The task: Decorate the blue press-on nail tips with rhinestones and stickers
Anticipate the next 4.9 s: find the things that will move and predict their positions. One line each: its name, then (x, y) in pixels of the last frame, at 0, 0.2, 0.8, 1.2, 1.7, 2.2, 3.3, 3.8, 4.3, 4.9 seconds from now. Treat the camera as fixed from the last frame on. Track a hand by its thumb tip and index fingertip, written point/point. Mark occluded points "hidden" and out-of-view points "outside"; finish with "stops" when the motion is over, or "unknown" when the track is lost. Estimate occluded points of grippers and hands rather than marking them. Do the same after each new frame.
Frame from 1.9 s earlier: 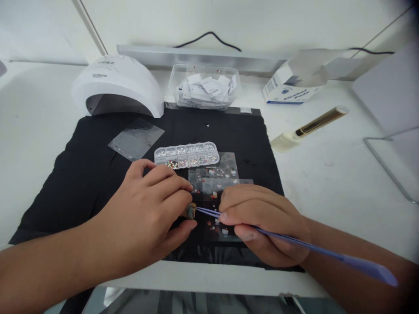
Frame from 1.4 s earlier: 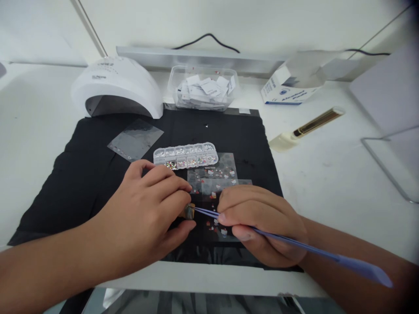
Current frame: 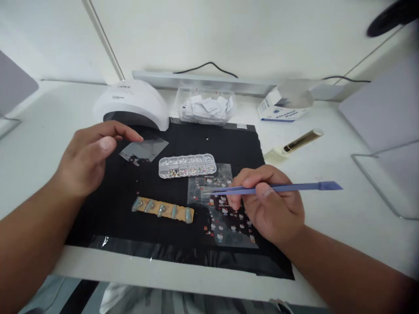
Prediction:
purple tweezers: (275, 188) (273, 190) hidden (223, 157) (217, 159) (212, 162) (184, 179) (183, 175) stops
left hand: (121, 140)/(138, 142) (129, 138)/(141, 141) (164, 165)/(174, 164) (171, 165)/(172, 166) (172, 160)/(172, 165) (172, 161)/(173, 166) (173, 167)/(174, 172) stops
right hand: (257, 185)/(245, 188) (253, 183)/(242, 185) (271, 139)/(248, 148) (201, 164)/(192, 167) (195, 165)/(188, 167) (193, 165)/(188, 171) (184, 179)/(185, 188) (186, 175)/(187, 187) stops

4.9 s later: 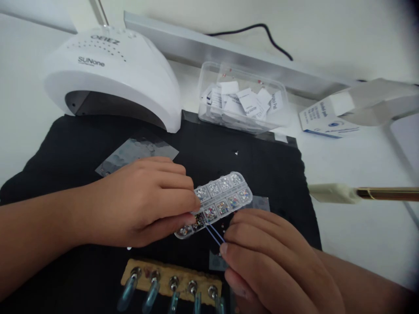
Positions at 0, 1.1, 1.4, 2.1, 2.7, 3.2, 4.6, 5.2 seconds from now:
purple tweezers: (218, 239) (223, 240) (230, 248) hidden hidden hidden hidden hidden
clear rhinestone compartment box: (213, 203) (213, 204) (212, 205) (218, 220) (226, 219) stops
left hand: (193, 215)/(192, 215) (193, 214)/(193, 213) (193, 214)/(193, 213) (187, 281)/(201, 269) outside outside outside outside
right hand: (232, 256)/(222, 259) (210, 294)/(213, 263) (241, 271)/(230, 269) unknown

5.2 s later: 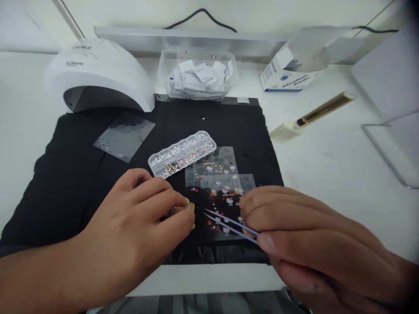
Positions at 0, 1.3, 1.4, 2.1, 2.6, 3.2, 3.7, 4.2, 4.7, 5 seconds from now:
purple tweezers: (255, 237) (304, 267) (305, 268) (303, 265) (303, 265) (304, 264) (313, 268) (316, 268) (325, 261) (324, 219)
left hand: (184, 215)/(192, 218) (191, 218)/(194, 216) (191, 217)/(195, 214) (192, 217)/(195, 217) (193, 216)/(196, 218) (189, 221)/(197, 214) (189, 226)/(194, 213) (188, 229)/(194, 217) (150, 194)/(156, 188) (140, 147)/(143, 142)
right hand: (261, 250)/(260, 250) (290, 274)/(262, 254) (295, 276)/(262, 251) (287, 269)/(261, 253) (289, 270)/(260, 249) (288, 269)/(260, 251) (283, 263)/(258, 249) (287, 262)/(257, 250) (292, 256)/(257, 242) (259, 208)/(246, 204)

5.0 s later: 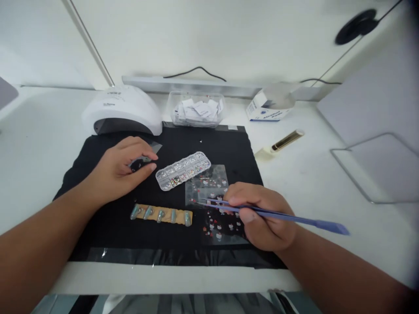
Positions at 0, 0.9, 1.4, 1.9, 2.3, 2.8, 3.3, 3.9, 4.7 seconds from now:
purple tweezers: (275, 215) (273, 171) (224, 172) (219, 146) (212, 145) (209, 149) (207, 149) stops
left hand: (153, 164)/(155, 160) (164, 179)/(173, 176) (166, 181)/(173, 175) (164, 181)/(174, 184) (165, 182)/(177, 186) (160, 175)/(167, 180) (161, 175)/(167, 181) (162, 176)/(167, 182) (162, 180)/(169, 188)
right hand: (239, 211)/(228, 206) (253, 174)/(231, 167) (204, 174)/(195, 178) (211, 148)/(208, 156) (204, 141)/(205, 151) (199, 149)/(200, 158) (198, 151)/(197, 159) (196, 149)/(197, 159) (196, 147)/(198, 157)

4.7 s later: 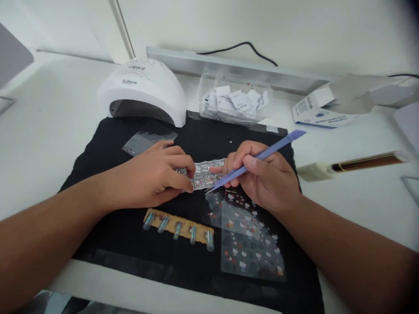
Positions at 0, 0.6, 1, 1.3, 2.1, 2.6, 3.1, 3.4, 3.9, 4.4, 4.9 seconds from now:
purple tweezers: (257, 159) (261, 161) (272, 167) (314, 199) hidden (188, 180) (182, 196) (184, 196) (196, 144) (199, 140) (188, 187)
clear rhinestone compartment box: (203, 174) (201, 172) (202, 170) (205, 171) (193, 169) stops
left hand: (181, 184)/(187, 194) (184, 185)/(188, 185) (183, 180)/(192, 174) (184, 182)/(195, 165) (132, 198)/(145, 188) (128, 177)/(137, 174) (128, 177)/(138, 173) (130, 181)/(139, 178) (145, 202)/(147, 208) (147, 195)/(148, 201) (133, 177)/(136, 181)
right hand: (241, 156)/(237, 168) (249, 157)/(241, 168) (260, 160)/(247, 170) (285, 186)/(266, 184) unknown

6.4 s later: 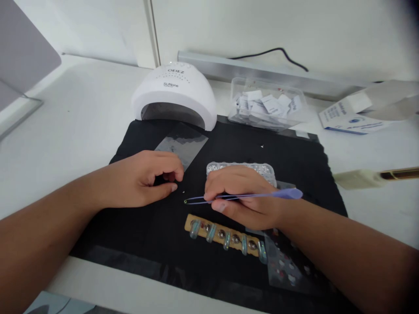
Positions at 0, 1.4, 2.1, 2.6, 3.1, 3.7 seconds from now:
purple tweezers: (244, 196) (246, 194) (286, 210) (305, 236) (295, 228) (299, 231)
small round rhinestone: (185, 201) (186, 201) (193, 218) hidden hidden hidden
left hand: (174, 182)/(176, 185) (173, 184)/(176, 186) (173, 202)/(181, 204) (182, 228)/(190, 231) (182, 233)/(195, 239) (185, 231)/(197, 239)
right hand: (211, 202)/(209, 206) (215, 199)/(211, 206) (243, 219)/(237, 228) (255, 242)/(245, 247) (250, 239)/(239, 241) (253, 242)/(243, 244)

